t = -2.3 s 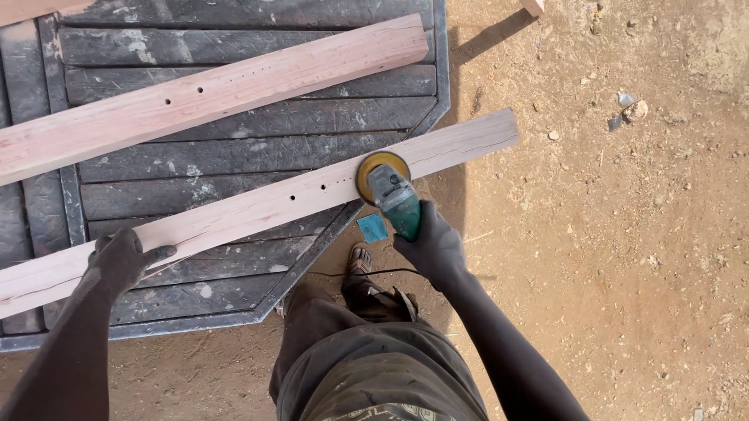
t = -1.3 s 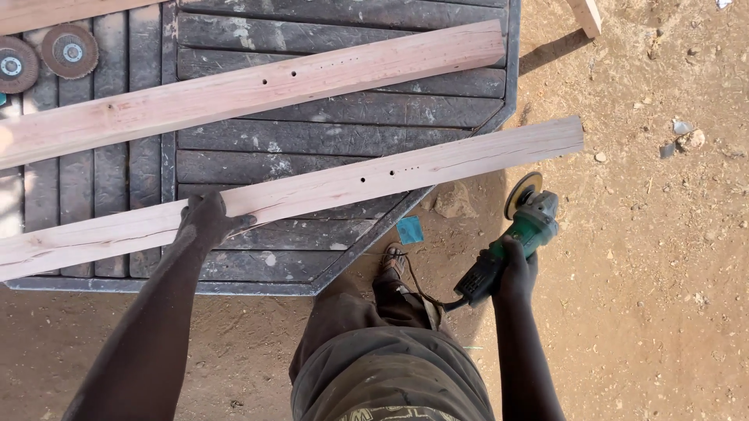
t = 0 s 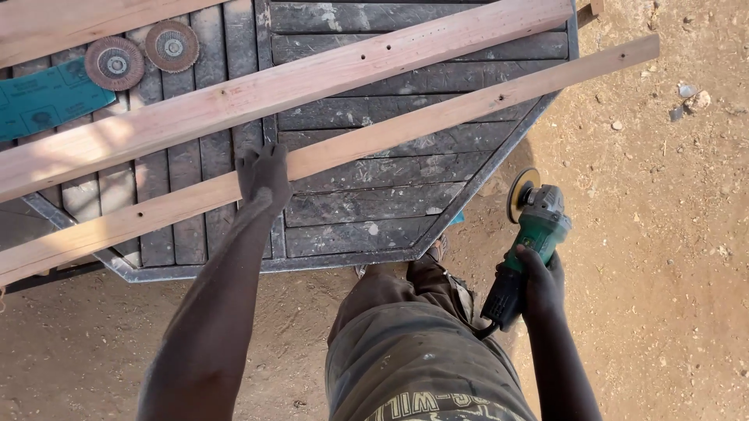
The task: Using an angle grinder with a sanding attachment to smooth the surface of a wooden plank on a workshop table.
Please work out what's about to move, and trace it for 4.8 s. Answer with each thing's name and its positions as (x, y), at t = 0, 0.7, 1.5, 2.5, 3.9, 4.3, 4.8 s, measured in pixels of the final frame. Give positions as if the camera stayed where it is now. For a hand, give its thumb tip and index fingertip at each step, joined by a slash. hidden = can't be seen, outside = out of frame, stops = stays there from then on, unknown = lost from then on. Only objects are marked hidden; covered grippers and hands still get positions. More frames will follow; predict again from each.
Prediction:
green angle grinder with yellow sanding disc: (532, 237) (462, 187) (458, 197) (65, 374) (55, 356) outside (67, 326)
long pale wooden plank with a crack: (275, 171) (325, 199) stops
left hand: (292, 184)/(284, 152) (387, 233)/(378, 235) (457, 227)/(463, 221) (122, 371)/(175, 351) (132, 365)/(128, 340) (55, 393)/(48, 370) (89, 335)/(155, 336)
right hand: (511, 248)/(521, 248) (439, 204)/(474, 189) (445, 220)/(468, 192) (70, 410)/(92, 351) (35, 391)/(86, 348) outside (48, 359)/(98, 326)

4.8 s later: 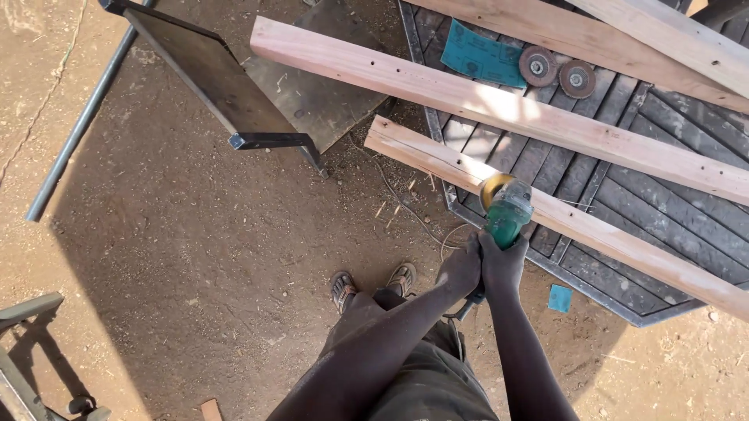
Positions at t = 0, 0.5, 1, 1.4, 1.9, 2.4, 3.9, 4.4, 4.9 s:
green angle grinder with yellow sanding disc: (504, 221) (460, 170) (451, 169) (473, 186) (481, 187) (420, 168) (387, 155) (387, 151) (372, 164)
long pale wooden plank with a crack: (626, 247) (626, 247) (626, 247) (626, 247) (630, 241) (624, 235) (618, 233) stops
left hand: (478, 233)/(478, 260) (440, 203)/(443, 225) (427, 235)/(424, 224) (384, 175)/(385, 186) (369, 105)/(383, 122) (347, 103)/(375, 126) (334, 103)/(368, 128) (338, 110)/(369, 132) (335, 103)/(369, 131)
right hand: (480, 234)/(509, 233) (437, 181)/(470, 180) (426, 174)/(461, 182) (447, 187)/(480, 200) (455, 183)/(485, 200) (396, 179)/(432, 181) (366, 171)/(401, 166) (368, 167)/(402, 160) (354, 181)/(390, 170)

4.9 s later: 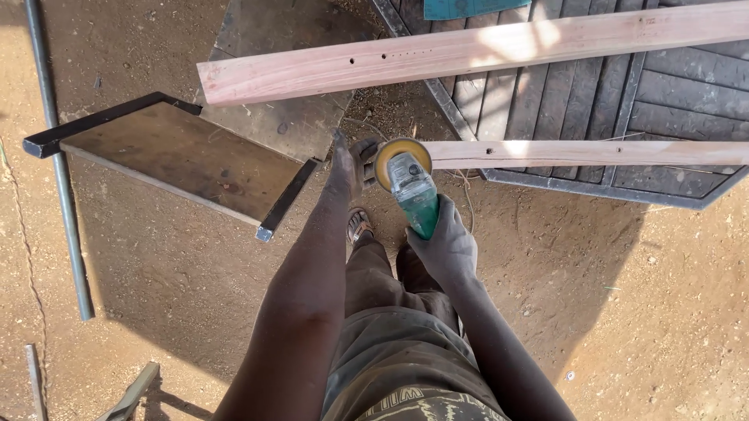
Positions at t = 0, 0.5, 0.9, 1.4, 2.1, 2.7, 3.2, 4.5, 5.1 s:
green angle grinder with yellow sanding disc: (417, 202) (482, 198) (526, 207) (514, 189) (641, 204) (617, 210) (587, 199) (531, 199) (433, 200)
long pale wooden plank with a crack: (682, 153) (678, 151) (699, 155) (741, 158) outside outside outside outside (692, 186)
left hand: (333, 128)/(377, 135) (342, 126)/(378, 138) (381, 131)/(380, 148) (406, 136)/(392, 139) (400, 138)/(378, 144) (402, 140)/(381, 146) (400, 151)/(382, 155) (348, 147)/(382, 157) (335, 146)/(377, 156)
right hand: (408, 230)/(437, 200) (457, 218)/(495, 203) (497, 219)/(534, 217) (497, 212)/(529, 197) (609, 216)/(644, 215) (595, 224)/(625, 215) (569, 222)/(597, 205) (511, 220)/(544, 207) (428, 229)/(453, 198)

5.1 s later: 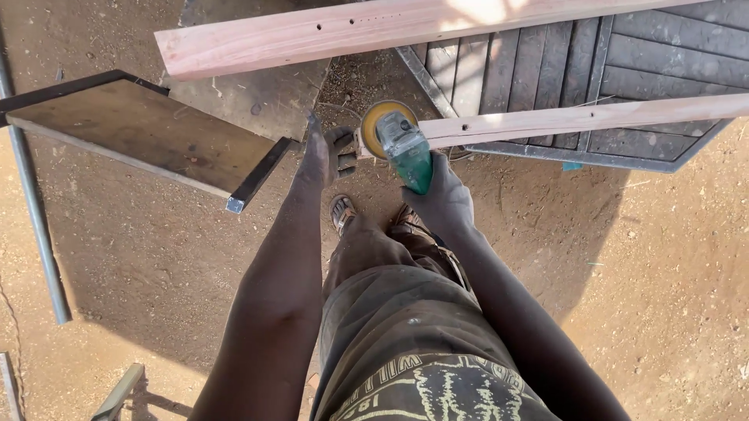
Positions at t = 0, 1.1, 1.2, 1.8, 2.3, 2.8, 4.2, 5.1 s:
green angle grinder with yellow sanding disc: (410, 160) (590, 155) (613, 156) (737, 149) (682, 139) (746, 141) (673, 157) (648, 155)
long pale wooden plank with a crack: (655, 111) (656, 108) (672, 111) (680, 114) (676, 113) (681, 112) (674, 114) (673, 114)
left hand: (308, 110)/(353, 125) (329, 131)/(325, 118) (372, 104)/(364, 89) (552, 87)/(539, 97) (547, 80)/(529, 99) (553, 79)/(537, 98) (545, 77)/(529, 95) (495, 155)/(498, 112)
right hand: (406, 190)/(429, 159) (569, 180)/(598, 166) (597, 178)/(625, 164) (708, 159)/(737, 159) (673, 163)/(697, 142) (718, 152)/(747, 151) (664, 178)/(687, 159) (632, 174)/(657, 160)

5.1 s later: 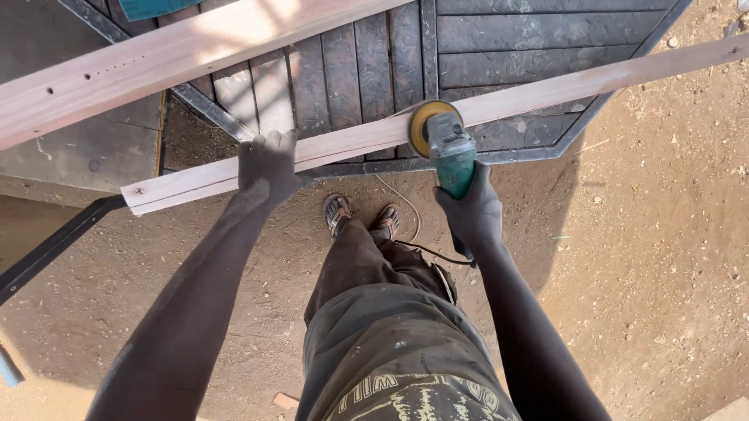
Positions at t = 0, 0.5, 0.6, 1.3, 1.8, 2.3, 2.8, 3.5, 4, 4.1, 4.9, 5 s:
green angle grinder with yellow sanding disc: (453, 166) (397, 174) (397, 171) (414, 155) (383, 152) (497, 142) (533, 133) (698, 106) (513, 139) (515, 135) outside outside
long pale wooden plank with a crack: (491, 106) (478, 111) (474, 111) (471, 117) (466, 116) (479, 117) (476, 113) (506, 108) (497, 113) (498, 112) (489, 112) (490, 114)
left hand: (309, 185)/(294, 140) (297, 181)/(286, 156) (292, 188)/(279, 161) (292, 193)/(277, 165) (289, 193)/(275, 165) (285, 193)/(274, 165) (282, 186)/(267, 158) (411, 107)/(392, 96) (392, 129)/(364, 129) (392, 129)/(366, 127) (383, 131)/(360, 129) (387, 119)/(371, 125)
right hand: (436, 193)/(469, 169) (387, 202)/(421, 174) (387, 201)/(420, 175) (395, 183)/(430, 162) (373, 182)/(406, 156) (470, 163)/(510, 148) (528, 164)/(553, 133) (674, 126)/(703, 110) (525, 168)/(532, 126) (525, 164)/(533, 124) (728, 92)/outside (739, 90)/outside

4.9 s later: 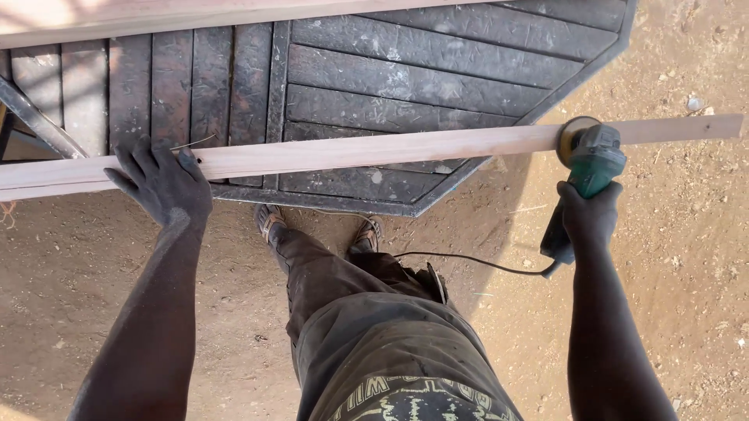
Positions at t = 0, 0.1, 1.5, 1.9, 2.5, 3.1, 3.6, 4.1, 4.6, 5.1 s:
green angle grinder with yellow sanding disc: (590, 174) (607, 177) (471, 191) (549, 182) (568, 172) (494, 168) (569, 182) (481, 178) (532, 174) (569, 175)
long pale wooden plank with a crack: (334, 153) (340, 155) (333, 151) (335, 150) (339, 150) (326, 152) (231, 159) (245, 158) (260, 153) (265, 152)
left hand: (181, 149)/(158, 141) (196, 137)/(177, 139) (319, 88)/(310, 106) (324, 89)/(314, 108) (324, 89)/(316, 108) (383, 166)/(387, 133) (294, 173)/(300, 138) (361, 109)/(350, 125) stops
right hand: (562, 186)/(594, 191) (573, 186)/(604, 194) (457, 219)/(491, 192) (520, 194)/(556, 191) (544, 187)/(578, 180) (486, 195)/(518, 173) (538, 193)/(578, 193) (469, 204)/(501, 182) (511, 193)/(545, 179) (544, 189)/(578, 179)

